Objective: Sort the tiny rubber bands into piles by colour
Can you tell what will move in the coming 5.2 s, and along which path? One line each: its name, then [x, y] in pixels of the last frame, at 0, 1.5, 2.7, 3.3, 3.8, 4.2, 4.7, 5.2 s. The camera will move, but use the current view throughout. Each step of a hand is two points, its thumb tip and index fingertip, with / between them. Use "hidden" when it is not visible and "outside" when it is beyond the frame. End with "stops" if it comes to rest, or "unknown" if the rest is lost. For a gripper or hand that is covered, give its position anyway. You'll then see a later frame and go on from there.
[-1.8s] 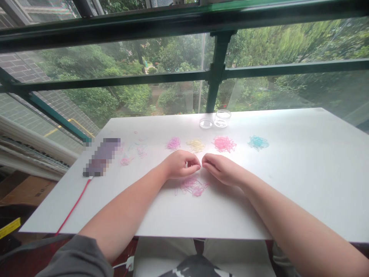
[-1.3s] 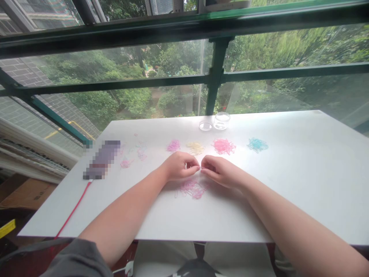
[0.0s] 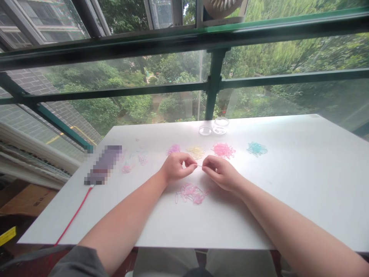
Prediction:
purple rubber band: [199, 165] [201, 166] [200, 168] [193, 166] [172, 151] [173, 150] hidden hidden
left hand: [195, 166]/[196, 167] [194, 169]/[195, 171] [195, 169]/[196, 170] [190, 166]/[190, 167] [171, 152]/[171, 153] [172, 152]/[173, 152] [172, 151]/[173, 149] [170, 155]/[174, 153]
right hand: [205, 170]/[206, 172] [209, 165]/[210, 168] [206, 169]/[206, 170] [210, 166]/[209, 168] [207, 167]/[209, 170] [207, 165]/[209, 168] [207, 163]/[209, 165] [213, 179]/[212, 175]

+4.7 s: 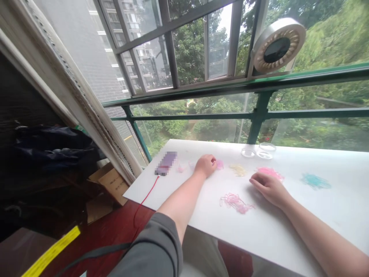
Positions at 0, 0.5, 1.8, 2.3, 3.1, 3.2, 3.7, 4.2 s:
pink rubber band: hidden hidden [249, 203] [253, 201] [246, 185] [246, 184] stops
left hand: [215, 164]/[216, 163] [214, 167]/[216, 166] [215, 176]/[209, 167] [213, 175]/[212, 169] [240, 182]/[242, 186] [239, 180]/[242, 184] [237, 180]/[242, 181] [242, 184]/[241, 185]
right hand: [250, 181]/[252, 184] [258, 197]/[255, 194] [255, 202]/[254, 204] [259, 200]/[257, 202] [252, 187]/[250, 190] [250, 186]/[250, 190] [247, 184]/[247, 188] [249, 185]/[247, 187]

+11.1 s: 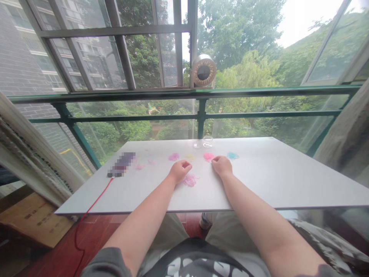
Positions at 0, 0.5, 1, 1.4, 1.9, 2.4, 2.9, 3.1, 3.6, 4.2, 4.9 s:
pink rubber band: hidden hidden [200, 178] [200, 175] [201, 169] [196, 166] stops
right hand: [214, 162]/[213, 162] [216, 160]/[213, 159] [204, 180]/[202, 178] [202, 177]/[201, 179] [202, 169]/[201, 172] [198, 168]/[197, 169] [197, 170]/[197, 171] [197, 169]/[197, 171] [198, 168]/[197, 170] [200, 166]/[200, 167] [198, 170]/[198, 171]

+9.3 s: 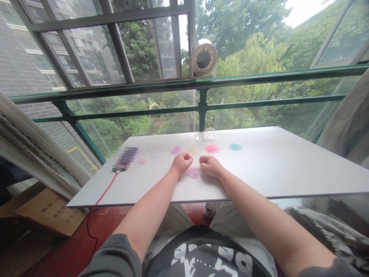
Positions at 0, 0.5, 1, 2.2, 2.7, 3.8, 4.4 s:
pink rubber band: [197, 160] [198, 162] [197, 162] [198, 162] [201, 159] [215, 150] hidden
right hand: [204, 166]/[203, 167] [203, 165]/[202, 167] [201, 162]/[200, 164] [205, 159]/[202, 160] [204, 160]/[201, 162] [217, 150]/[214, 151] [219, 151]/[214, 147]

